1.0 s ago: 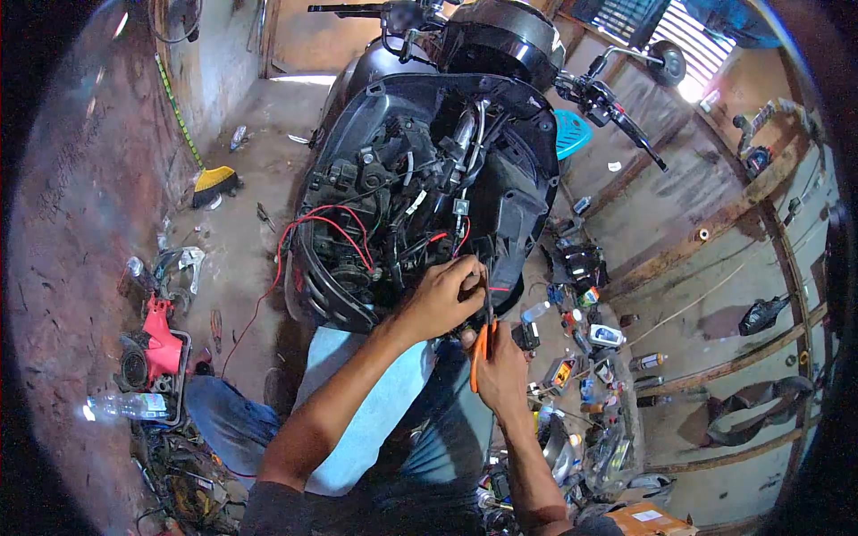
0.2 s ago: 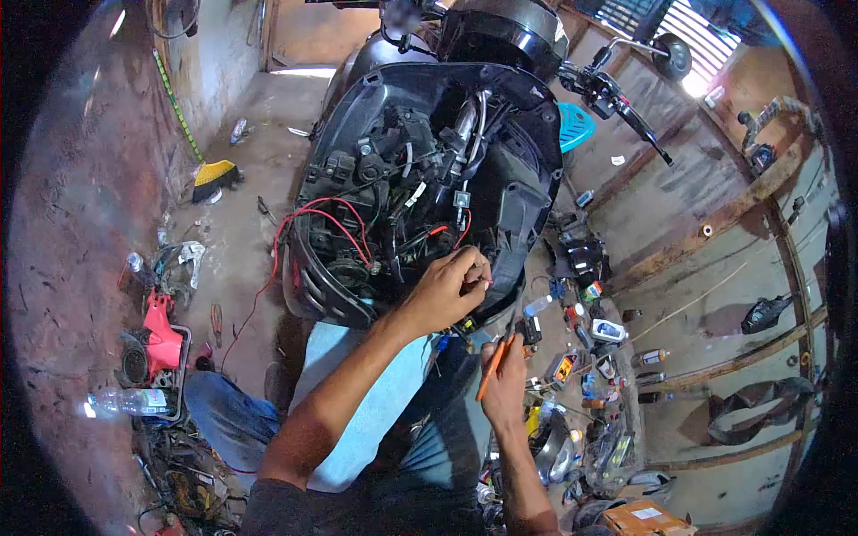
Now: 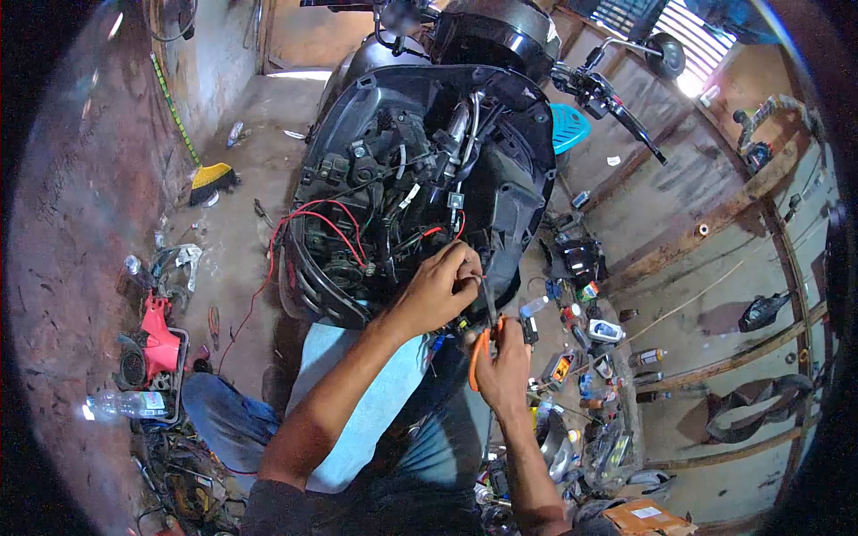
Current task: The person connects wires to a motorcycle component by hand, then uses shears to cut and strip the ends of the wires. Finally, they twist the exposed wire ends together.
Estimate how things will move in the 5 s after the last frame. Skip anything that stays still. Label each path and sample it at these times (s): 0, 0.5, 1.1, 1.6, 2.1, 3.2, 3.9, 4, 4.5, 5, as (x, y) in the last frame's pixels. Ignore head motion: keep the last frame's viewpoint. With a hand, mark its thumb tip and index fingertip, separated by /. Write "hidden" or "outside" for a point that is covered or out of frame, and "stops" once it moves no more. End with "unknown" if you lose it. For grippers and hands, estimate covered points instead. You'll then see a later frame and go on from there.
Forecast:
orange-handled shears: (487, 334) (482, 315) (493, 319) (489, 322) (478, 319) (502, 465) (457, 475) (463, 475) (460, 486) hidden
short red wire: (476, 277) (469, 271) hidden hidden hidden (453, 306) stops
left hand: (476, 283)/(474, 269) (475, 278)/(466, 264) (485, 285)/(471, 272) (488, 286)/(468, 274) (492, 288)/(468, 280) (441, 252)/(439, 245) (262, 369)/(278, 391) (275, 366)/(291, 371) (315, 361)/(312, 373) (295, 350)/(304, 370)
right hand: (470, 337)/(497, 327) (469, 322)/(493, 316) (484, 316)/(485, 317) (480, 316)/(481, 318) (477, 316)/(486, 320) (496, 454)/(500, 459) (456, 476)/(459, 477) (464, 473)/(466, 475) (461, 490)/(464, 484) (462, 499)/(464, 497)

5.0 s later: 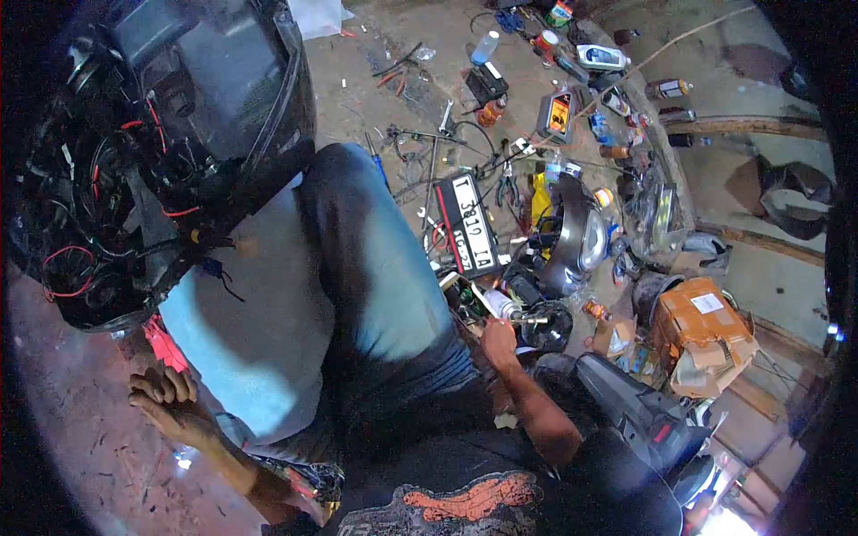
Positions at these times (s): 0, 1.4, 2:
left hand: (127, 396)/(153, 392) (156, 387)/(185, 388) (158, 386)/(189, 388)
right hand: (485, 328)/(489, 322) (474, 306)/(477, 304) (459, 301)/(462, 296)

